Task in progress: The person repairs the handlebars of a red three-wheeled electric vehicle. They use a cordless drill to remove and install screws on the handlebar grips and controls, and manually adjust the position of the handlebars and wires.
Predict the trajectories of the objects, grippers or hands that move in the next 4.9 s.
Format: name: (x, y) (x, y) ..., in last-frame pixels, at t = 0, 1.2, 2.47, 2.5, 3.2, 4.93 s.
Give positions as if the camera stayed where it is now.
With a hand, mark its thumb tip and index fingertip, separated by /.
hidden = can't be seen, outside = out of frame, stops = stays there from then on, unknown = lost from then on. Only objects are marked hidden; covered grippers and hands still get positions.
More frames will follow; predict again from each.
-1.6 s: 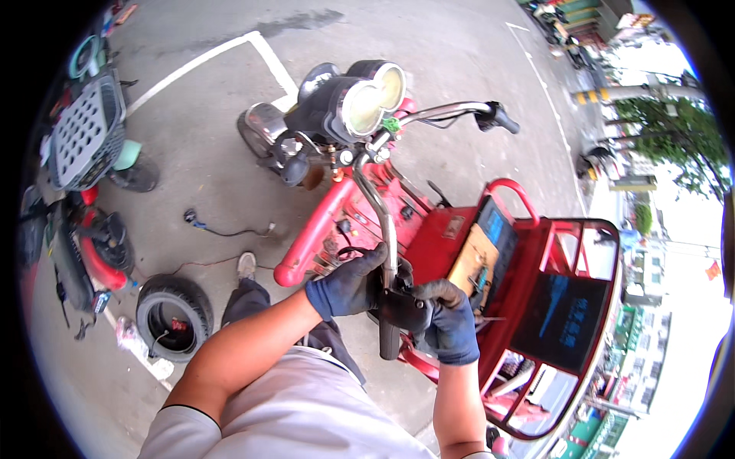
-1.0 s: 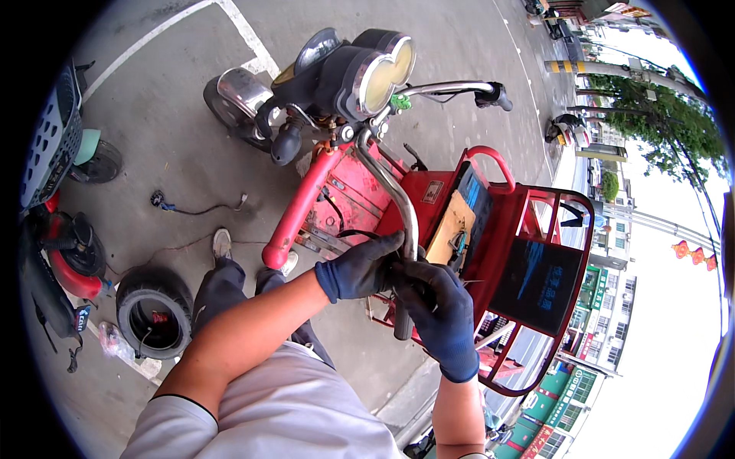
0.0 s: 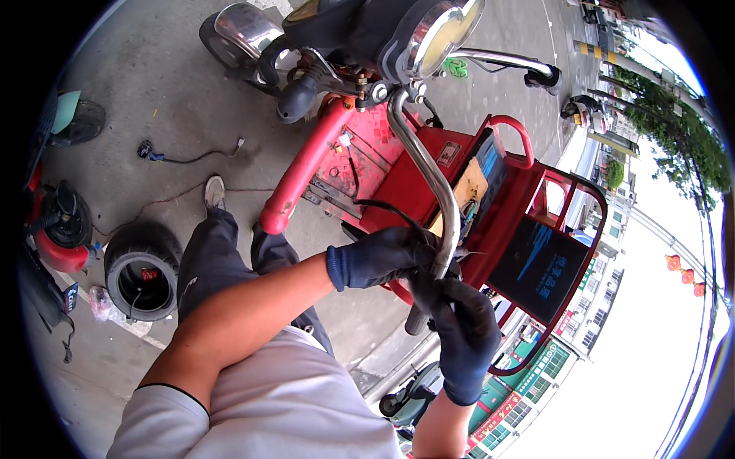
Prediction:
cordless drill with long bit: hidden hidden (449, 260) (449, 260) (449, 260) (302, 436)
black handlebar switch housing: (432, 287) (436, 280) (423, 275) (423, 275) (403, 263) (434, 272)
chrome tricycle handlebar with gauges: (402, 94) (400, 98) (443, 101) (445, 103) (479, 116) (480, 105)
left hand: (435, 250)/(446, 257) (435, 245)/(449, 256) (411, 232)/(427, 238) (408, 232)/(426, 238) (390, 245)/(388, 218) (413, 277)/(447, 256)
right hand: (443, 311)/(451, 290) (444, 289)/(460, 270) (409, 279)/(458, 255) (408, 280)/(458, 256) (420, 281)/(455, 249) (259, 428)/(283, 407)

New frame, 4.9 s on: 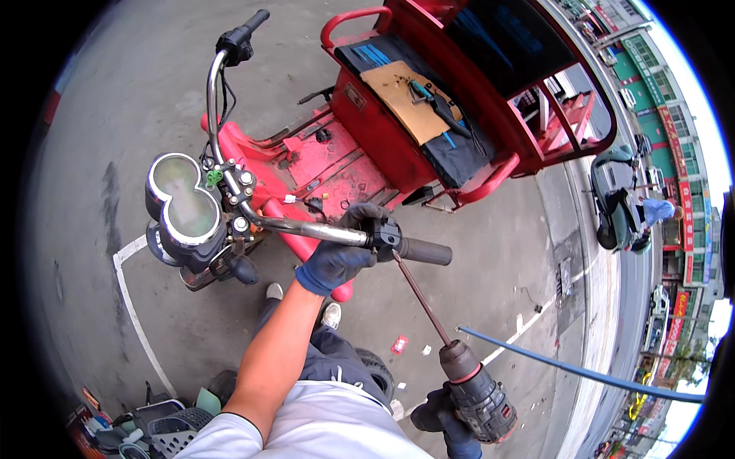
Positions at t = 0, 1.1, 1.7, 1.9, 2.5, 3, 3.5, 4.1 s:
cordless drill with long bit: (477, 396) (416, 458) (392, 457) outside (387, 451) (393, 452) (403, 458) outside
small metal screw: (395, 254) (407, 286) (418, 295) (423, 301) (393, 266) (398, 271) (406, 278) (406, 280)
left hand: (373, 264)/(381, 212) (382, 268)/(392, 222) (384, 276)/(397, 226) (385, 276)/(397, 225) (377, 262)/(392, 209) (374, 268)/(388, 210) (385, 270)/(391, 213) (381, 271)/(388, 211)
right hand: (436, 418)/(449, 387) (359, 455)/(378, 444) (380, 434)/(401, 419) (381, 424)/(402, 410) (385, 383)/(404, 369) (387, 386)/(405, 371) (377, 420)/(395, 406) (370, 428)/(390, 414)

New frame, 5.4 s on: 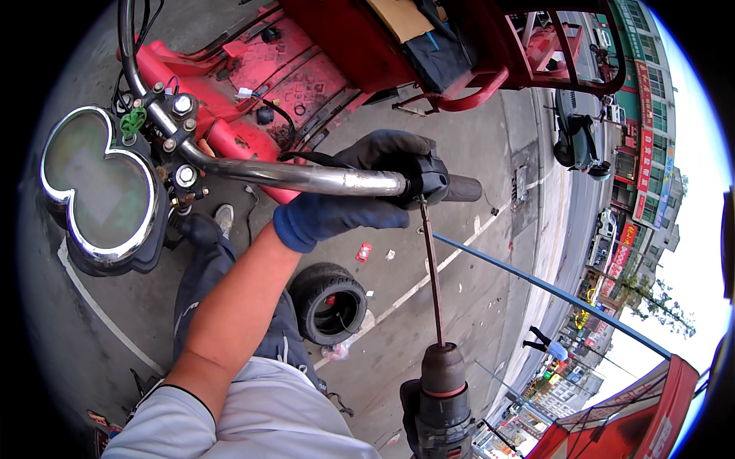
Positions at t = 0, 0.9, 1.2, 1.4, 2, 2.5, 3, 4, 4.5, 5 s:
cordless drill with long bit: (443, 411) (450, 386) (449, 358) (446, 349) (437, 329) (434, 314) (446, 253) (475, 215) (488, 198) (475, 334)
black handlebar switch housing: (424, 180) (413, 180) (413, 180) (384, 159) (383, 156) (430, 187) stops
chrome tricycle handlebar with gauges: (164, 123) (164, 122) (164, 122) (161, 111) (152, 114) (163, 127) stops
small metal screw: hidden hidden hidden hidden hidden hidden hidden hidden outside (584, 288)
left hand: (407, 223)/(423, 146) (387, 222)/(402, 171) (400, 232)/(422, 175) (375, 185)/(389, 131) (351, 168)/(382, 125) (397, 135)/(381, 92) (445, 29)/(424, 37) outside outside (673, 288)/(605, 226)
right hand: (399, 383)/(414, 364) (409, 402)/(423, 384) (416, 370)/(430, 355) (427, 359)/(436, 350) (422, 347)/(430, 339) (418, 328)/(425, 317) (432, 276)/(437, 262) (440, 232)/(440, 220) (472, 212)/(475, 196) (429, 353)/(442, 338)

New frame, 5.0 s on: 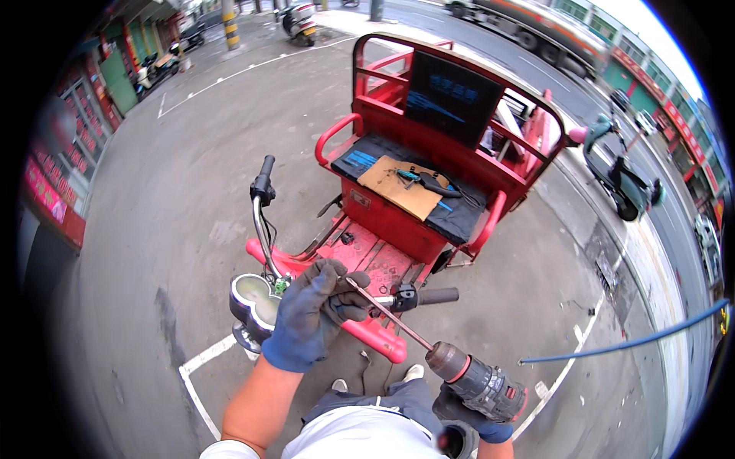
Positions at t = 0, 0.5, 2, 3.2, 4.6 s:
cordless drill with long bit: (479, 384) (424, 454) (369, 400) (408, 405) (443, 422)
black handlebar switch housing: (404, 298) (404, 298) (399, 285) (406, 285) (425, 296)
chrome tricycle handlebar with gauges: (285, 287) (285, 287) (295, 296) (296, 297) (337, 307)
small metal screw: (348, 279) (364, 335) (384, 306) (391, 309) hidden
left hand: (323, 267)/(341, 268) (351, 322)/(365, 329) (396, 297)/(410, 276) (404, 306)/(418, 279) (425, 291)/(422, 301)
right hand: (442, 402)/(449, 389) outside/(439, 438) (356, 417)/(369, 400) (386, 416)/(401, 405) (411, 427)/(429, 413)

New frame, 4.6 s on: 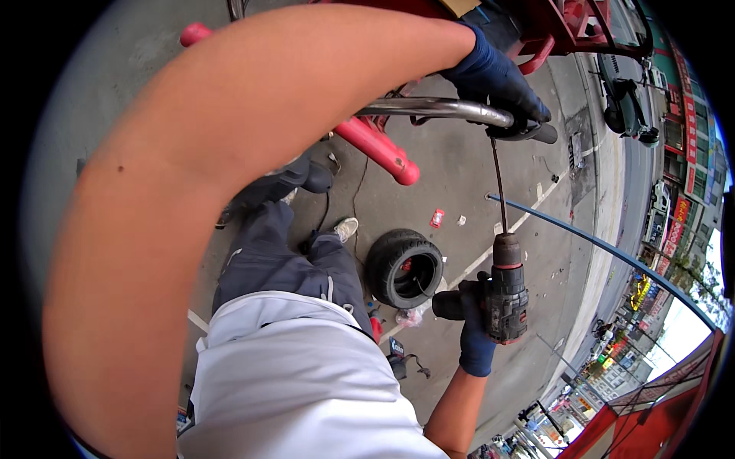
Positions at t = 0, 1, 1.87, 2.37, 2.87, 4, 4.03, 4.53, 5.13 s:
cordless drill with long bit: (505, 294) (517, 283) (485, 283) (465, 274) (443, 260) (448, 265) (449, 264) (445, 260) (453, 262)
black handlebar switch housing: (519, 124) (505, 117) (511, 116) (499, 116) (495, 114) (483, 100) (483, 101) (491, 104) (484, 100)
chrome tricycle handlebar with gauges: (379, 107) (348, 103) (390, 96) (324, 88) (324, 94) (307, 66) (304, 66) (313, 66) (310, 64)
left hand: (545, 127)/(520, 132) (538, 103)/(513, 125) (527, 110)/(515, 120) (515, 108)/(508, 117) (513, 104)/(506, 111) (472, 132)/(491, 72) (472, 130)/(489, 71) (484, 130)/(496, 91) (473, 133)/(493, 88)
right hand: (466, 295)/(483, 276) (477, 287)/(493, 266) (448, 284)/(459, 267) (432, 276)/(443, 265) (416, 268)/(427, 257) (425, 277)/(438, 266) (425, 276)/(437, 265) (420, 274)/(434, 261) (439, 273)/(468, 258)

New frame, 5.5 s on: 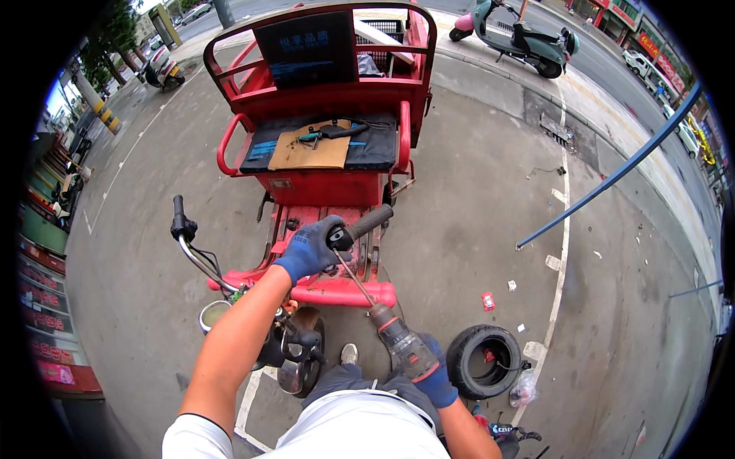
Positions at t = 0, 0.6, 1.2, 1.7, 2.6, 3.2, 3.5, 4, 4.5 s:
cordless drill with long bit: (404, 344) (393, 346) (412, 353) (425, 360) (415, 357) (420, 356) (412, 351) stops
left hand: (349, 260)/(343, 224) (345, 259)/(338, 224) (350, 265)/(341, 227) (350, 267)/(345, 229) (346, 265)/(342, 230) (346, 265)/(341, 227) (349, 264)/(339, 224) (345, 263)/(336, 225) (334, 260)/(328, 221)
right hand: (397, 361)/(404, 342) (393, 366)/(400, 337) (402, 367)/(411, 342) (408, 367)/(417, 346) (408, 360)/(416, 338) (406, 361)/(413, 343) (409, 355)/(417, 329) (422, 345)/(424, 329) (411, 359)/(416, 336)

